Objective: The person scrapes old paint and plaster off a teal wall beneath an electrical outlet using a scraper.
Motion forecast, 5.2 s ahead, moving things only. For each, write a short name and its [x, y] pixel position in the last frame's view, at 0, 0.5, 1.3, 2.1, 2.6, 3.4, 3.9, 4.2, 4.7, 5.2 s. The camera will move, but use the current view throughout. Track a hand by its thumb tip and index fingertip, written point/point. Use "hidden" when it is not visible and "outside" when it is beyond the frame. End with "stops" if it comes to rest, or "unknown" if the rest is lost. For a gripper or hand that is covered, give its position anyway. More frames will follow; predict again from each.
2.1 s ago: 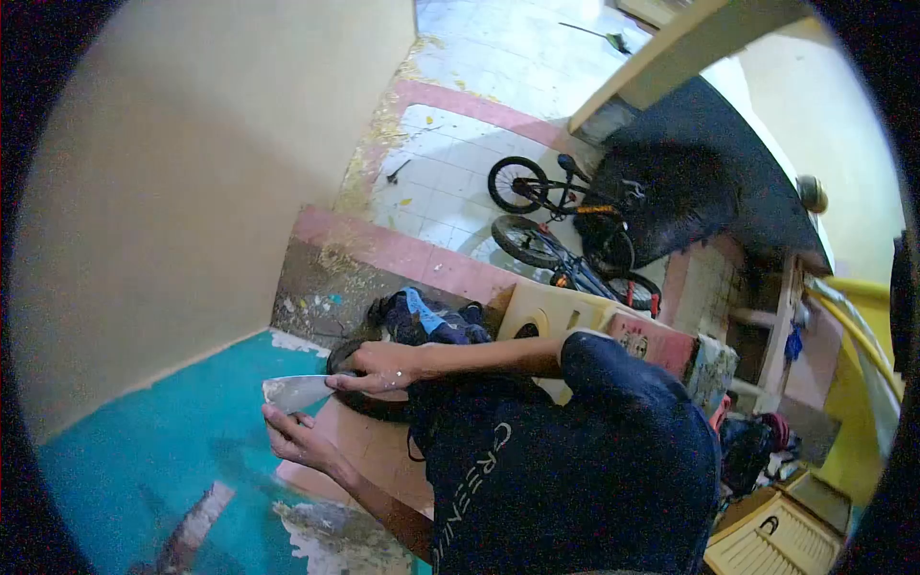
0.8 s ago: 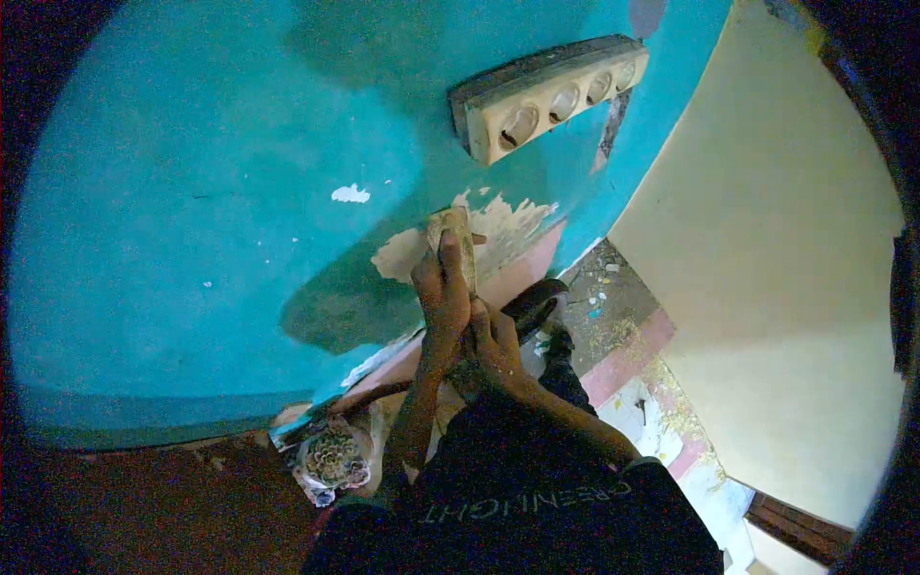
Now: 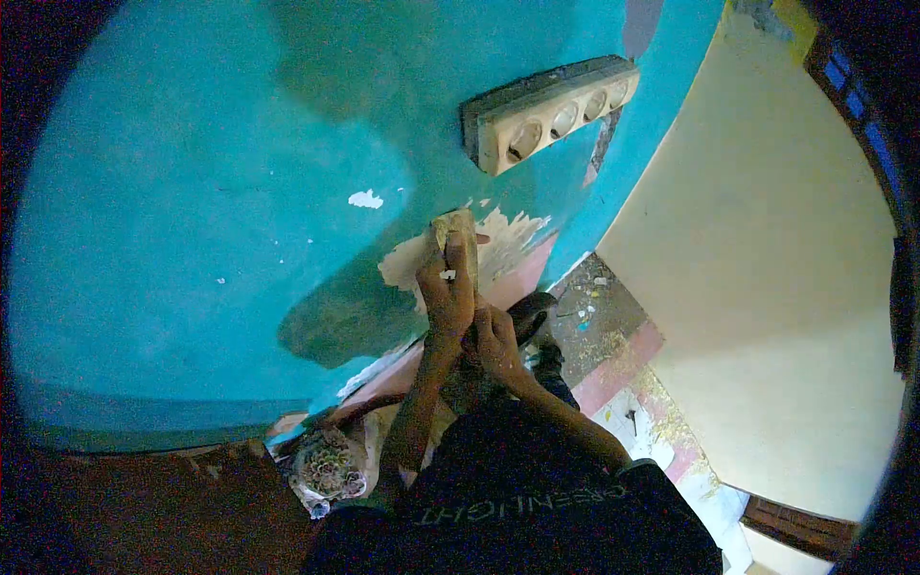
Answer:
metal paint scraper: [466, 267] [484, 261] [479, 264] [481, 260] [457, 267] [444, 281] [433, 286] [437, 289] [431, 289] [423, 286]
left hand: [461, 238]/[478, 237] [468, 232]/[484, 229] [465, 246]/[484, 251] [453, 242]/[469, 250] [426, 252]/[444, 264] [411, 265]/[436, 269] [400, 277]/[426, 280] [402, 276]/[437, 276] [393, 276]/[427, 268] [380, 272]/[423, 269]
right hand: [477, 308]/[465, 323] [496, 295]/[482, 311] [499, 295]/[492, 313] [502, 294]/[492, 310] [485, 305]/[474, 313] [467, 319]/[459, 334] [448, 338]/[445, 318] [460, 326]/[460, 332] [458, 330]/[458, 329] [450, 329]/[450, 325]

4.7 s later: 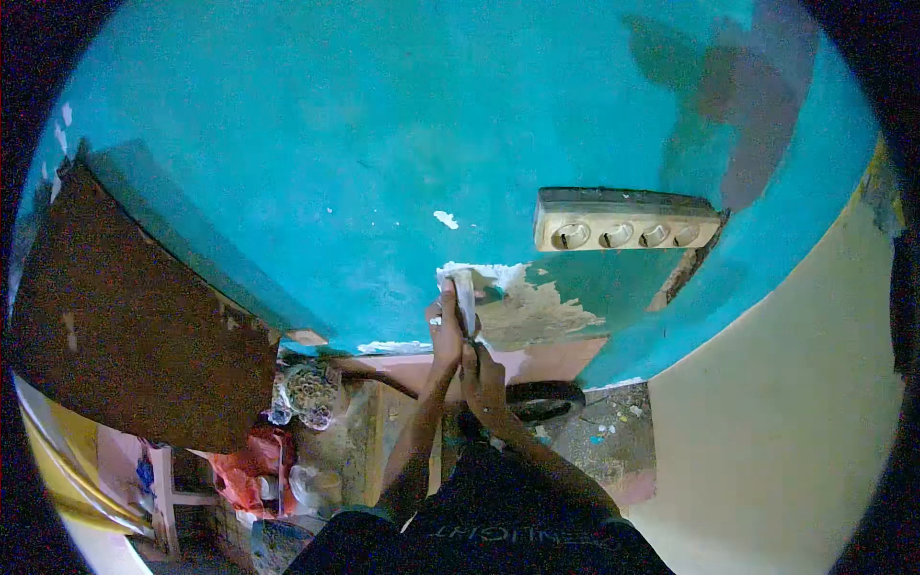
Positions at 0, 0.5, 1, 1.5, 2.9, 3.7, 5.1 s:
metal paint scraper: [467, 310] [460, 302] [466, 317] [463, 315] [452, 298] [536, 325] [551, 324]
left hand: [444, 283]/[474, 294] [434, 272]/[467, 291] [444, 287]/[475, 299] [443, 282]/[472, 301] [425, 269]/[460, 286] [529, 305]/[531, 326] [548, 300]/[548, 316]
right hand: [468, 352]/[471, 354] [460, 345]/[464, 345] [461, 359]/[468, 356] [456, 354]/[460, 355] [450, 340]/[456, 340] [540, 357]/[537, 361] [553, 345]/[543, 367]

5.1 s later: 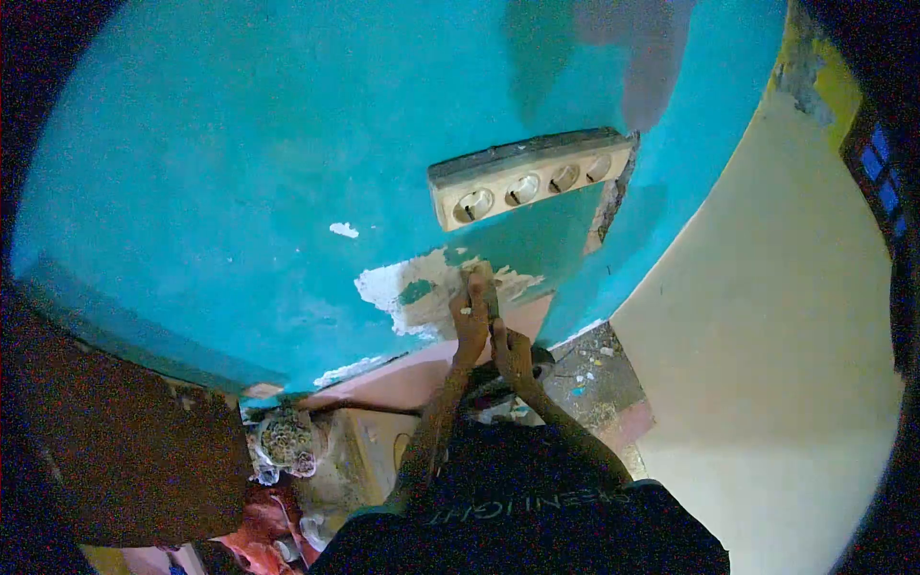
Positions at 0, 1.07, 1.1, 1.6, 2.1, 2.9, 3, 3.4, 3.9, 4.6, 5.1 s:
metal paint scraper: [489, 299] [479, 310] [478, 309] [471, 298] [473, 301] [471, 289] [468, 284] [473, 289] [471, 289] [454, 291] [479, 288]
left hand: [477, 276]/[483, 292] [463, 280]/[478, 294] [465, 277]/[480, 290] [453, 277]/[463, 278] [458, 281]/[461, 274] [455, 269]/[460, 263] [453, 266]/[470, 267] [455, 265]/[463, 265] [454, 265]/[467, 273] [433, 266]/[454, 283] [455, 275]/[462, 265]
right hand: [497, 319]/[496, 343] [487, 330]/[481, 348] [486, 329]/[480, 348] [480, 326]/[473, 352] [481, 331]/[474, 345] [480, 322]/[474, 341] [473, 325]/[468, 334] [481, 324]/[474, 343] [477, 329]/[474, 339] [462, 336]/[464, 342] [484, 325]/[481, 337]

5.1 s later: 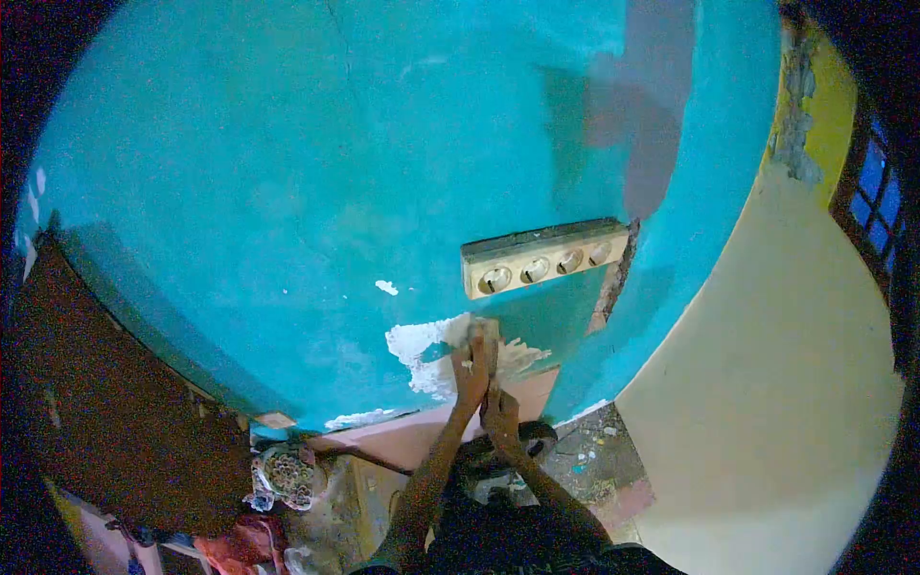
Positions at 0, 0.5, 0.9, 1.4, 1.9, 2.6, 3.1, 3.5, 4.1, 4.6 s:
left hand: [472, 342]/[479, 334] [484, 348]/[484, 338] [477, 337]/[489, 345] [484, 332]/[492, 335] [478, 338]/[487, 336] [480, 339]/[484, 335] [482, 327]/[495, 330] [479, 323]/[491, 332] [483, 346]/[489, 353] [478, 341]/[486, 329]

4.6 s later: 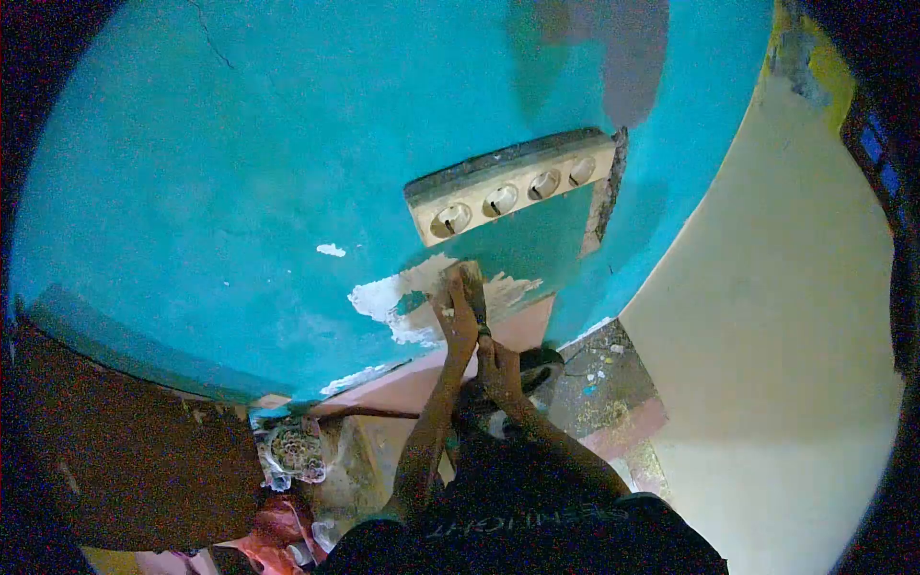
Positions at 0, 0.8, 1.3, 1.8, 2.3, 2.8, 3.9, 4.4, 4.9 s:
left hand: [455, 284]/[463, 268] [452, 279]/[470, 278] [449, 276]/[470, 279] [468, 283]/[472, 305] [457, 279]/[471, 279] [461, 287]/[473, 288] [461, 285]/[477, 288] [466, 287]/[468, 280] [451, 280]/[467, 281]

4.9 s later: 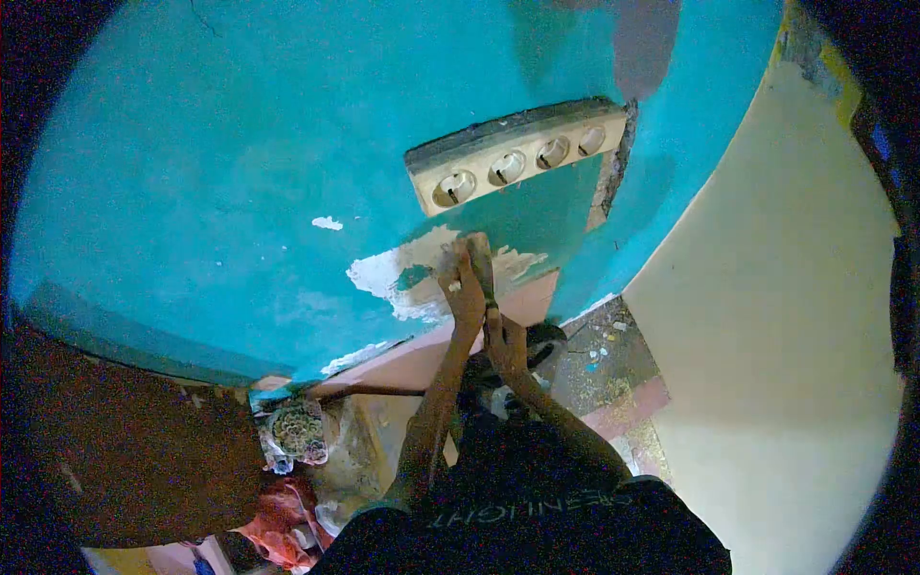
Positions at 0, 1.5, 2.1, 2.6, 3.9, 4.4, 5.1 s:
metal paint scraper: [484, 273] [492, 274] [496, 270] [496, 267] [497, 259] [498, 269] [490, 263]
left hand: [453, 254]/[469, 255] [470, 254]/[487, 266] [479, 248]/[481, 246] [481, 257]/[478, 252] [485, 239]/[491, 239] [479, 264]/[467, 241] [476, 256]/[457, 239]

